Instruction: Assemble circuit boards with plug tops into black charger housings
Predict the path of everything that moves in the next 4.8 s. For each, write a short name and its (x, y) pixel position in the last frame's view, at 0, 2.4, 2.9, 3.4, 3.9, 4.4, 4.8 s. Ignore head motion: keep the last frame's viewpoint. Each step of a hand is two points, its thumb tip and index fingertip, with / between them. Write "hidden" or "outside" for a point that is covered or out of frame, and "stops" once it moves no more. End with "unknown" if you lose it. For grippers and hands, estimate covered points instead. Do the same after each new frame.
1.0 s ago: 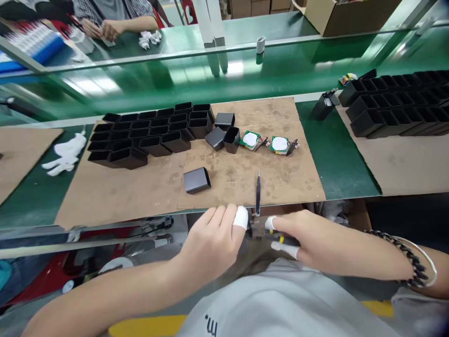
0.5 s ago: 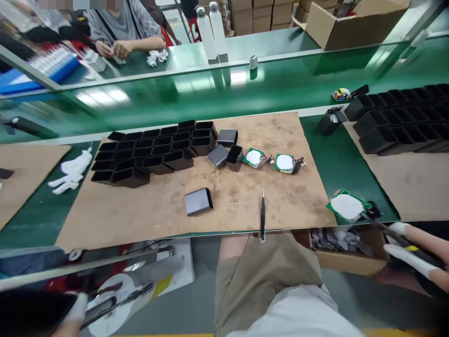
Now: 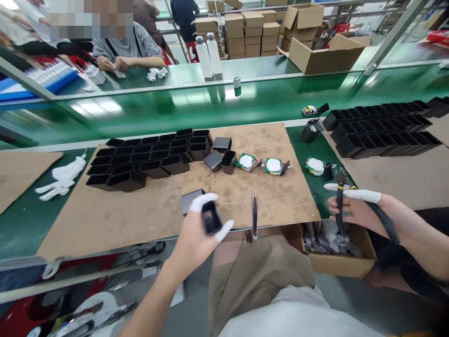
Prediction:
black charger housing: (211, 217) (231, 197) stops
green circuit board with plug top: (311, 110) (311, 110) (311, 110) (311, 110) (226, 128) (259, 152) (252, 155)

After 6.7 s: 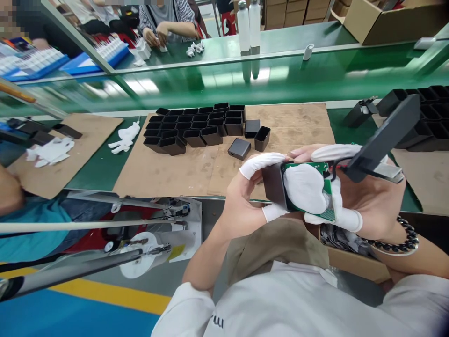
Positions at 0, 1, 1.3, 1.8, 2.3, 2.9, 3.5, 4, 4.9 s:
black charger housing: (261, 170) (261, 170) (261, 170) (261, 170) (261, 170) (254, 166) (228, 157) (233, 159) (233, 159)
black charger housing: (276, 184) (291, 183) (289, 182) (282, 191) (277, 185) (314, 167) (313, 163) (292, 177) (286, 171)
green circuit board with plug top: (308, 189) (313, 190) (308, 185) (284, 184) (289, 176) (323, 161) (317, 155) (296, 174) (298, 164)
left hand: (298, 204)/(283, 159) (289, 217)/(279, 164) (292, 216)/(274, 164) (283, 219)/(279, 180) (288, 195)/(272, 169) (279, 180)/(284, 170) (251, 163)/(251, 157) (296, 185)/(294, 164) (288, 194)/(275, 157)
right hand: (303, 210)/(320, 158) (296, 211)/(303, 187) (289, 204)/(293, 179) (310, 184)/(323, 125) (299, 179)/(294, 176) (315, 182)/(319, 166) (305, 178)/(302, 170) (294, 187)/(289, 174) (286, 186)/(302, 177)

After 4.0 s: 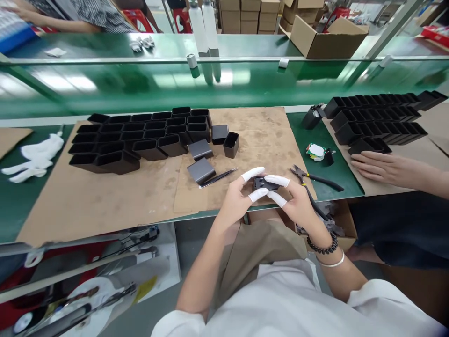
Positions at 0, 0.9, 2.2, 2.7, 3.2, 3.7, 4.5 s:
black and yellow cutting pliers: (311, 181) (311, 181) (311, 181) (311, 181) (311, 181) (311, 181) (309, 195)
black charger housing: (265, 185) (257, 186) (236, 81) stops
black charger housing: (311, 119) (311, 119) (311, 120) (271, 146) (257, 193) (252, 197) (241, 181)
green circuit board with plug top: (268, 184) (264, 183) (234, 70) stops
green circuit board with plug top: (318, 110) (318, 110) hidden (287, 133) (270, 192) (257, 200) (238, 192)
left hand: (270, 191)/(266, 169) (263, 203)/(246, 166) (210, 185)/(200, 174) (238, 192)/(226, 176) (276, 212)/(255, 174) (268, 217)/(254, 182) (259, 192)/(241, 167)
right hand: (269, 192)/(262, 179) (261, 195)/(275, 182) (301, 114)/(306, 98) (276, 150)/(267, 135) (268, 190)/(254, 177) (282, 191)/(270, 169) (314, 211)/(295, 188)

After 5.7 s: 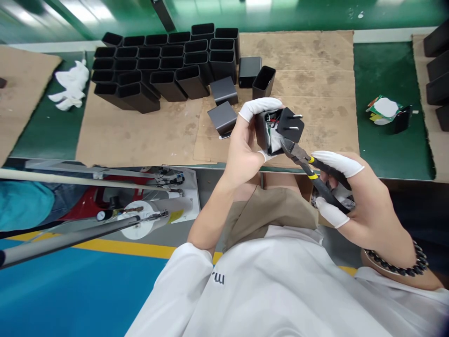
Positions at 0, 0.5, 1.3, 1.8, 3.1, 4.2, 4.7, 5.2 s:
black and yellow cutting pliers: (311, 168) (300, 164) (300, 166) (329, 143) (296, 183) (308, 181) (448, 214) outside
black charger housing: (269, 132) (262, 119) (259, 126) (265, 123) (252, 139) (265, 147) (204, 150) (142, 153)
green circuit board with plug top: (276, 131) hidden hidden hidden (264, 141) (278, 149) (373, 157) (379, 92)
left hand: (292, 148)/(281, 103) (280, 130)/(259, 99) (268, 134)/(262, 101) (284, 141)/(259, 103) (262, 151)/(240, 119) (263, 151)/(276, 128) unknown
right hand: (322, 198)/(309, 155) (302, 188)/(294, 157) (301, 188)/(294, 158) (323, 166)/(323, 132) (317, 207)/(287, 162) (314, 201)/(288, 172) (427, 225)/(406, 184) (436, 152)/(414, 127)

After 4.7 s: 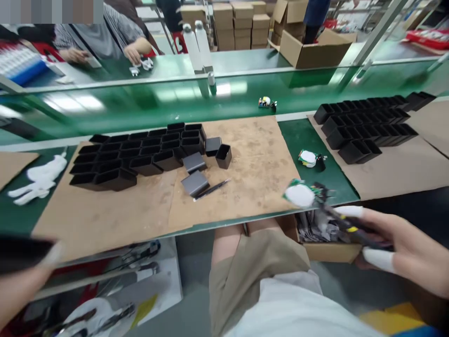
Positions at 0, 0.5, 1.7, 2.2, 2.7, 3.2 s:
black and yellow cutting pliers: (354, 227) (349, 179) (282, 178) stops
black charger housing: (176, 217) (112, 236) (164, 197) (169, 198) (205, 208) (240, 221)
green circuit board with plug top: (304, 194) (289, 148) stops
green circuit board with plug top: (267, 103) (267, 103) (238, 145) (255, 150) (162, 218) hidden
right hand: (354, 238)/(323, 212) (341, 180)/(321, 168) (264, 144)/(250, 148) (265, 157)/(266, 151) (233, 213)/(235, 165) (257, 253)/(271, 208)

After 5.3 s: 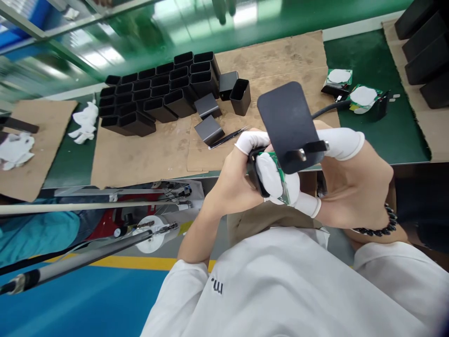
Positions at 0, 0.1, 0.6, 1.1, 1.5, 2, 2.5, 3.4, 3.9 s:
black charger housing: (258, 173) (258, 171) (258, 163) (258, 169) (258, 157) (250, 154) (253, 143) (245, 157) (223, 167)
green circuit board with plug top: (275, 177) (274, 174) (265, 159) (260, 163) (262, 152) (253, 149) (255, 138) (251, 152) (248, 164)
left hand: (299, 203)/(274, 148) (296, 204)/(274, 148) (285, 197)/(268, 153) (283, 199)/(272, 161) (274, 167)/(259, 145) (259, 164)/(246, 136) (219, 173)/(199, 155) (269, 162)/(219, 122) (223, 154)/(223, 145)
right hand: (277, 189)/(278, 156) (277, 186)/(275, 157) (292, 159)/(289, 100) (281, 155)/(270, 140) (266, 154)/(264, 157) (254, 161)/(244, 144) (259, 154)/(251, 144) (260, 156)/(254, 166) (256, 172)/(260, 170)

